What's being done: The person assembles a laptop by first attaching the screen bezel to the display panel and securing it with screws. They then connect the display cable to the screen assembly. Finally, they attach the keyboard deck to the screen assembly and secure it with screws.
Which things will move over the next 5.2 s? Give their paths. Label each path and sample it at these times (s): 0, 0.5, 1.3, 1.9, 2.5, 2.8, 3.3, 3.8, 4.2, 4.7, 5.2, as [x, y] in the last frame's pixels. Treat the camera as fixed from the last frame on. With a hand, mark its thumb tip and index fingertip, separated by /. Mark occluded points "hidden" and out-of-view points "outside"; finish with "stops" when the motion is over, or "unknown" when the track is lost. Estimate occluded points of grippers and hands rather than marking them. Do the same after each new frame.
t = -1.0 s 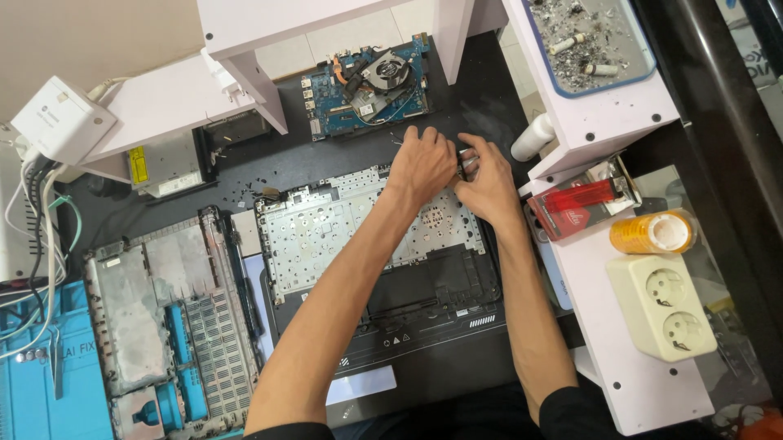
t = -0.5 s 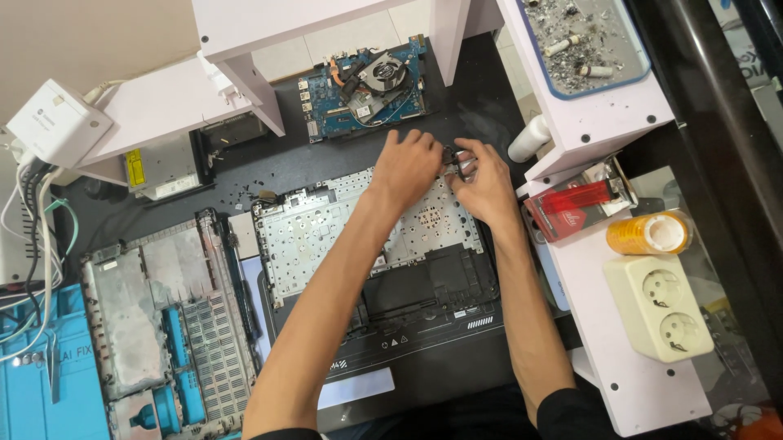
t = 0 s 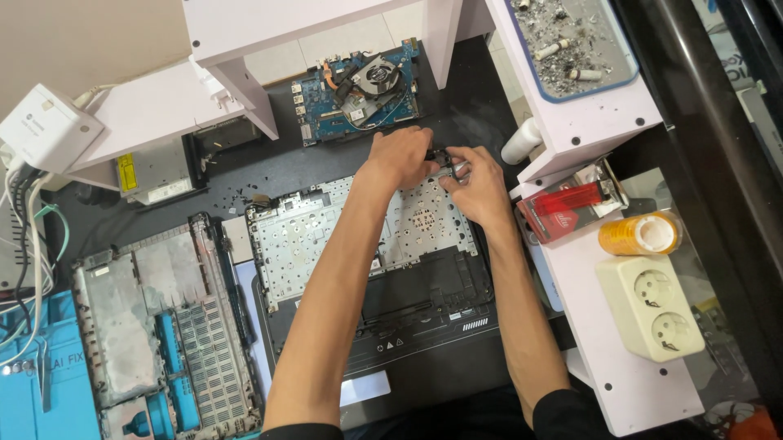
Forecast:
left hand: [436, 170]/[425, 151] [432, 175]/[423, 155] [250, 227]/[243, 200] [253, 221]/[240, 204] [248, 224]/[239, 207] [245, 221]/[238, 205] [244, 214]/[236, 205] [245, 213]/[236, 205] [242, 213]/[235, 204] [253, 222]/[235, 206] [253, 222]/[233, 207]
right hand: [442, 181]/[450, 150] [441, 179]/[447, 151] [426, 180]/[436, 149] [275, 320]/[274, 242] [275, 315]/[272, 232] stops

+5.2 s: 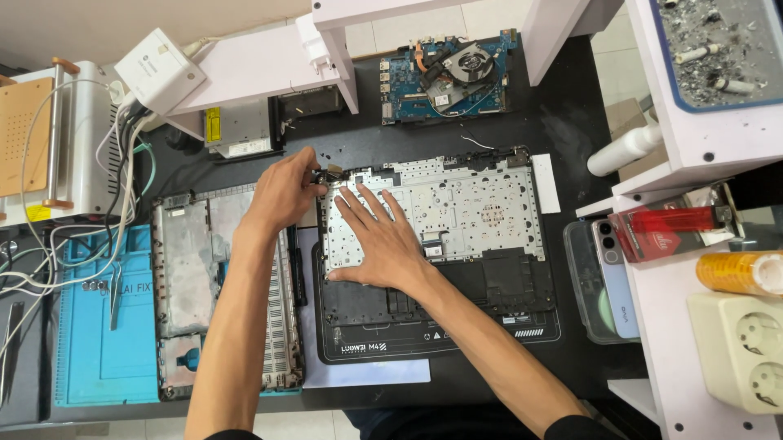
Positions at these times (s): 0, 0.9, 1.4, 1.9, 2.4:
left hand: [323, 189]/[309, 171] [317, 187]/[310, 170] [317, 186]/[308, 170] [318, 185]/[308, 173] [321, 161]/[313, 174]

